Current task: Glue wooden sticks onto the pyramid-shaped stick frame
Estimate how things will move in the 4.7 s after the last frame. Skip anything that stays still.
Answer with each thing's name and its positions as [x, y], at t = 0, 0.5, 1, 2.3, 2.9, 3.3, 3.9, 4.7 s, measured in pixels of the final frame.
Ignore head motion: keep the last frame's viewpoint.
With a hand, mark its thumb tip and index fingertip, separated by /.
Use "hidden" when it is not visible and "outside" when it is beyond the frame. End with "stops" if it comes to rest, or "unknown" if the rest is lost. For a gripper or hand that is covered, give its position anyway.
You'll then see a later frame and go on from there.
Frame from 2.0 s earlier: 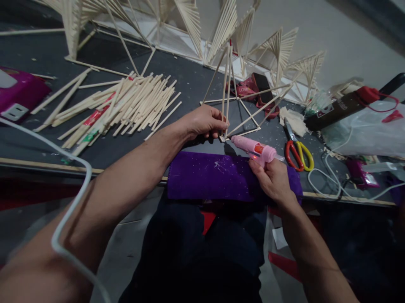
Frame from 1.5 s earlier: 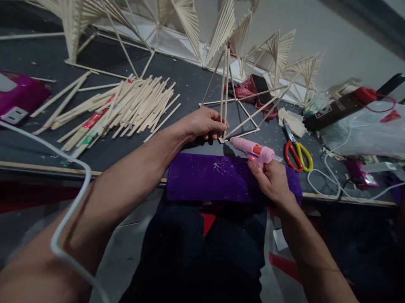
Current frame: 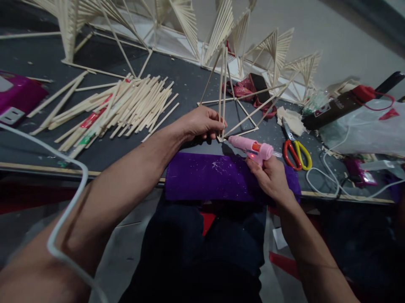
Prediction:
right hand: [249, 162]/[256, 168] [249, 162]/[252, 165] [249, 162]/[252, 166] [248, 161]/[255, 167] [249, 161]/[256, 168] [249, 161]/[257, 170] [249, 161]/[253, 166] [252, 159]/[252, 158]

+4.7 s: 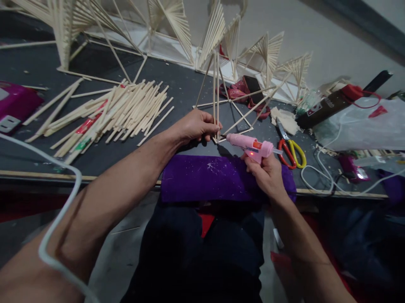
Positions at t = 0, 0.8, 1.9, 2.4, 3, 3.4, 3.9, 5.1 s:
pink hot glue gun: [252, 146] [299, 125] hidden [297, 129] stops
single wooden stick: [218, 96] [212, 97] [214, 102] [214, 101] [217, 100] [217, 100] [217, 99] [211, 102]
left hand: [221, 130]/[221, 131] [219, 129]/[219, 129] [218, 132]/[218, 131] [218, 134]/[218, 133] [220, 134]/[219, 134] [220, 133]/[219, 134] [220, 133]/[219, 135] [206, 122]/[202, 122]
right hand: [246, 160]/[246, 158] [302, 126]/[301, 128] unknown

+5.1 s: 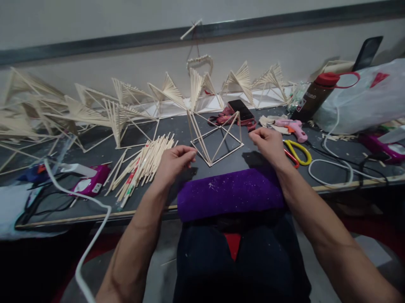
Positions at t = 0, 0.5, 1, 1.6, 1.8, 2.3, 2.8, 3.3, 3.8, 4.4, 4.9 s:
left hand: [197, 154]/[196, 154] [249, 212]/[256, 206] [241, 224]/[246, 225] [248, 203]/[253, 196] [240, 201]/[245, 199] [232, 198]/[237, 196] [232, 198]/[238, 196] [231, 198]/[236, 192] [238, 228]/[238, 235] [250, 263]/[244, 262] [216, 253]/[226, 245]
right hand: [250, 138]/[249, 143] [252, 197]/[251, 201] [249, 129]/[249, 133] [258, 179]/[258, 184] [255, 139]/[247, 135] [268, 171]/[271, 175] [251, 145]/[253, 140] [247, 173]/[248, 176] [266, 211]/[257, 214] [216, 205]/[213, 207] [235, 169]/[237, 166]

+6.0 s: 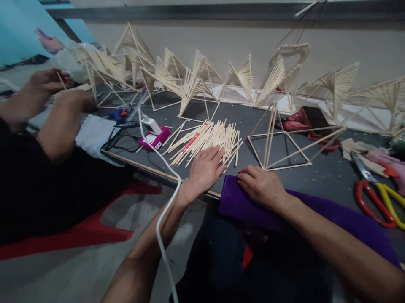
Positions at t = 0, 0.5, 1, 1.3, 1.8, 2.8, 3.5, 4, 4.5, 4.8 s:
chopsticks in red-printed wrapper: [193, 139] [194, 138] [186, 132] [186, 131] [186, 136] [186, 136] [186, 136] [186, 136] [186, 136] [191, 132]
chopsticks in green-printed wrapper: [197, 162] [197, 162] [197, 162] [197, 162] [197, 162] [197, 162] [197, 162] [204, 165] [214, 151] [217, 156]
left hand: [225, 166]/[225, 152] [190, 151]/[191, 146] [182, 140]/[185, 134] [183, 138]/[186, 133] [191, 156]/[192, 155] [197, 147]/[195, 138] [194, 153]/[195, 151] [202, 172]/[200, 172] [211, 158]/[209, 160] [189, 140]/[190, 136]

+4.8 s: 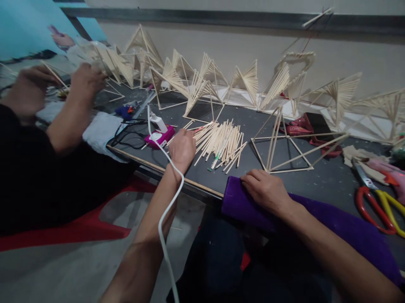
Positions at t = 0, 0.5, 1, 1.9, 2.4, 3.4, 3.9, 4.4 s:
chopsticks in red-printed wrapper: [199, 130] [210, 135] [210, 131] [194, 132] stops
left hand: [194, 138]/[195, 135] [204, 141]/[201, 144] [206, 136]/[203, 139] [213, 145]/[213, 145] [231, 147]/[230, 141] [236, 147]/[237, 142] [222, 149]/[220, 150] [205, 138]/[207, 136]

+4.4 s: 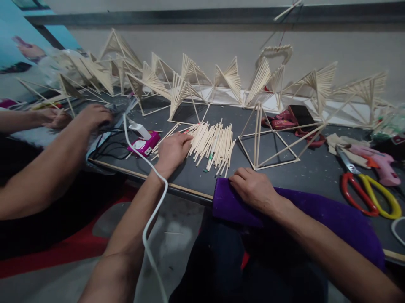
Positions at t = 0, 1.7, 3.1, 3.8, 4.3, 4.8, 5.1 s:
left hand: [191, 142]/[193, 139] [201, 154]/[200, 155] [219, 158]/[220, 147] [222, 164]/[222, 155] [210, 149]/[207, 149] [219, 129]/[219, 130] [215, 122]/[215, 123]

